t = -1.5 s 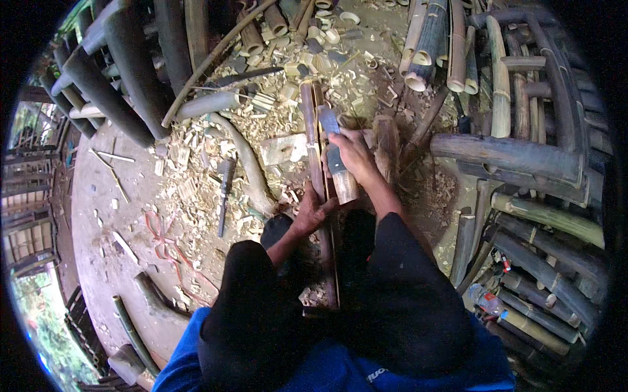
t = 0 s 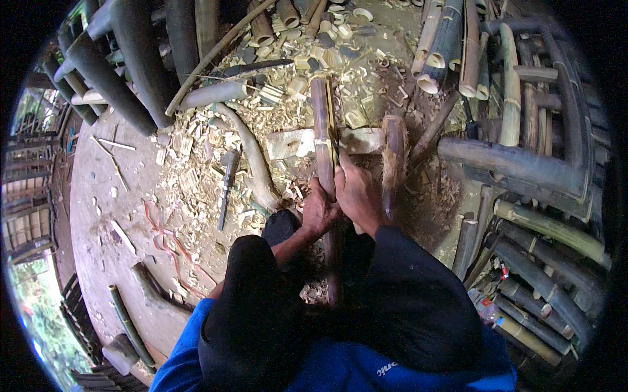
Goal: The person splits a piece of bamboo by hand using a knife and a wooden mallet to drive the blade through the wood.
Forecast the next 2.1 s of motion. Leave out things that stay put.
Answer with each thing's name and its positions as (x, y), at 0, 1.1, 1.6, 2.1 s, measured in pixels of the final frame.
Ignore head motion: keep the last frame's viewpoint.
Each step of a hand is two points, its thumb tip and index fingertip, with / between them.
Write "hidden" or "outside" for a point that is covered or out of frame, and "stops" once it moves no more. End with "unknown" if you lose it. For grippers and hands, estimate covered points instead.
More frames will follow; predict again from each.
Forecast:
broad knife with wooden handle: (348, 184) (355, 178) (350, 180) (348, 124)
right hand: (338, 167)/(337, 153) (357, 156)/(349, 155) (348, 163)/(340, 158) (344, 101)/(336, 101)

